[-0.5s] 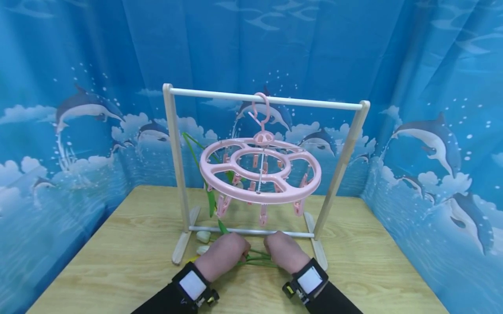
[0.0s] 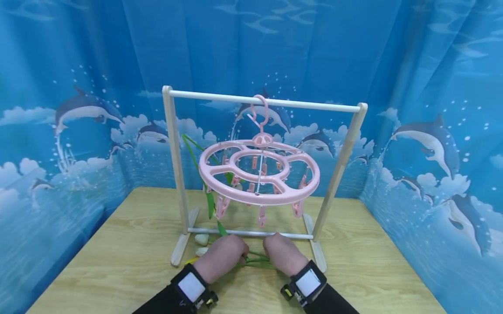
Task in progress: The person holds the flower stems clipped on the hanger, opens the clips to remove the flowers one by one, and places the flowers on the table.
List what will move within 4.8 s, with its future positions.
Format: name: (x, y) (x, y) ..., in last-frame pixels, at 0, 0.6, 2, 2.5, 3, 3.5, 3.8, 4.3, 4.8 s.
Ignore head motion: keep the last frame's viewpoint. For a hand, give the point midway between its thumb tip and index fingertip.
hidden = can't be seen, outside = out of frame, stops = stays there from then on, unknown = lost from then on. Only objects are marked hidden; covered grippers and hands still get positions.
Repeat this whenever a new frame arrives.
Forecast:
left hand: (244, 264) (246, 264) (250, 245) (243, 219) (233, 196) (233, 197) (234, 198) (232, 197) (237, 201)
right hand: (269, 255) (269, 255) (267, 240) (275, 222) (283, 202) (282, 199) (281, 200) (282, 200) (276, 202)

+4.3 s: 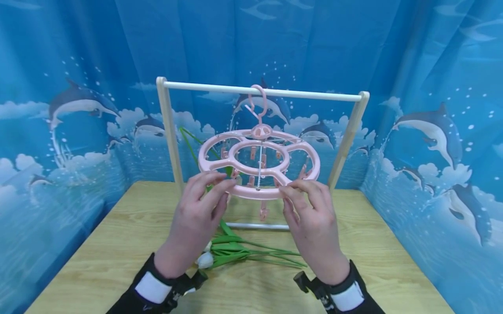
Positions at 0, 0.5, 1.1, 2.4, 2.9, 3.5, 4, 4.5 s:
left hand: (230, 191) (236, 195) (233, 191) (237, 195) (232, 192) (238, 198) (234, 207) (224, 195)
right hand: (281, 194) (275, 196) (276, 195) (274, 196) (279, 193) (271, 198) (271, 197) (275, 193)

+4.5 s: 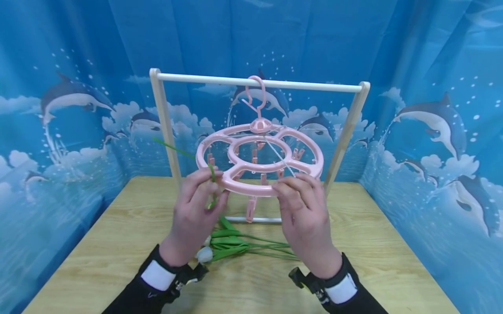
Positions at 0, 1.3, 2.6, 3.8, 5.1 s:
left hand: (221, 191) (228, 195) (233, 187) (233, 188) (240, 192)

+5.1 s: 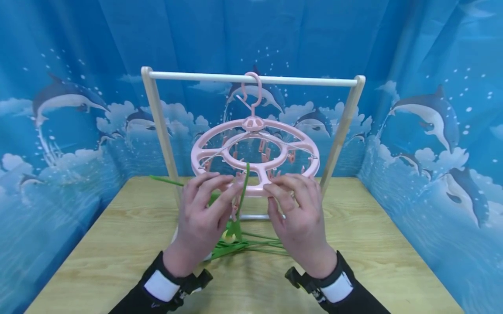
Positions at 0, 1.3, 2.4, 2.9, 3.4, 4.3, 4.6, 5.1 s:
pale yellow tulip: (238, 209) (238, 209) (238, 209) (238, 209) (238, 209) (238, 209) (238, 209) (266, 207)
left hand: (236, 191) (223, 185) (233, 190) (225, 186) (232, 189) (249, 215) (257, 222) (256, 218)
right hand: (266, 191) (272, 187) (269, 189) (273, 186) stops

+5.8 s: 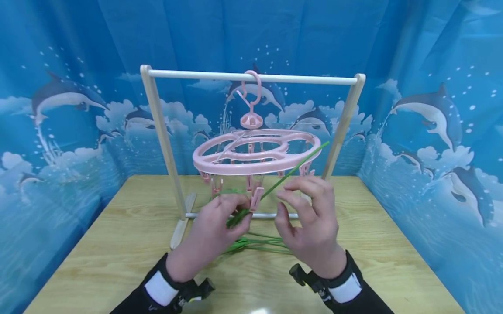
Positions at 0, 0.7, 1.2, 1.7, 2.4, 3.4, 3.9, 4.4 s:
pale yellow tulip: (259, 201) (251, 201) (247, 206) (251, 206) (248, 205) stops
right hand: (281, 196) (267, 191) (264, 196) (265, 201) (269, 204) (267, 198) (272, 209) (269, 211)

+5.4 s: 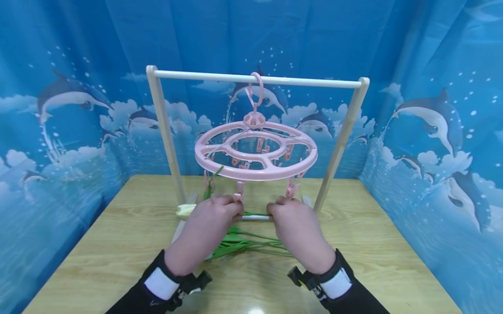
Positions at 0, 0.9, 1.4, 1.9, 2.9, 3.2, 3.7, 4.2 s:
pale yellow tulip: (250, 214) (250, 217) (250, 222) (250, 226) (250, 234) stops
left hand: (242, 216) (240, 220) (241, 225) (241, 229) (242, 234) (241, 236) stops
right hand: (269, 216) (269, 220) (267, 223) (266, 225) (264, 229) (264, 232) (263, 235) (262, 236)

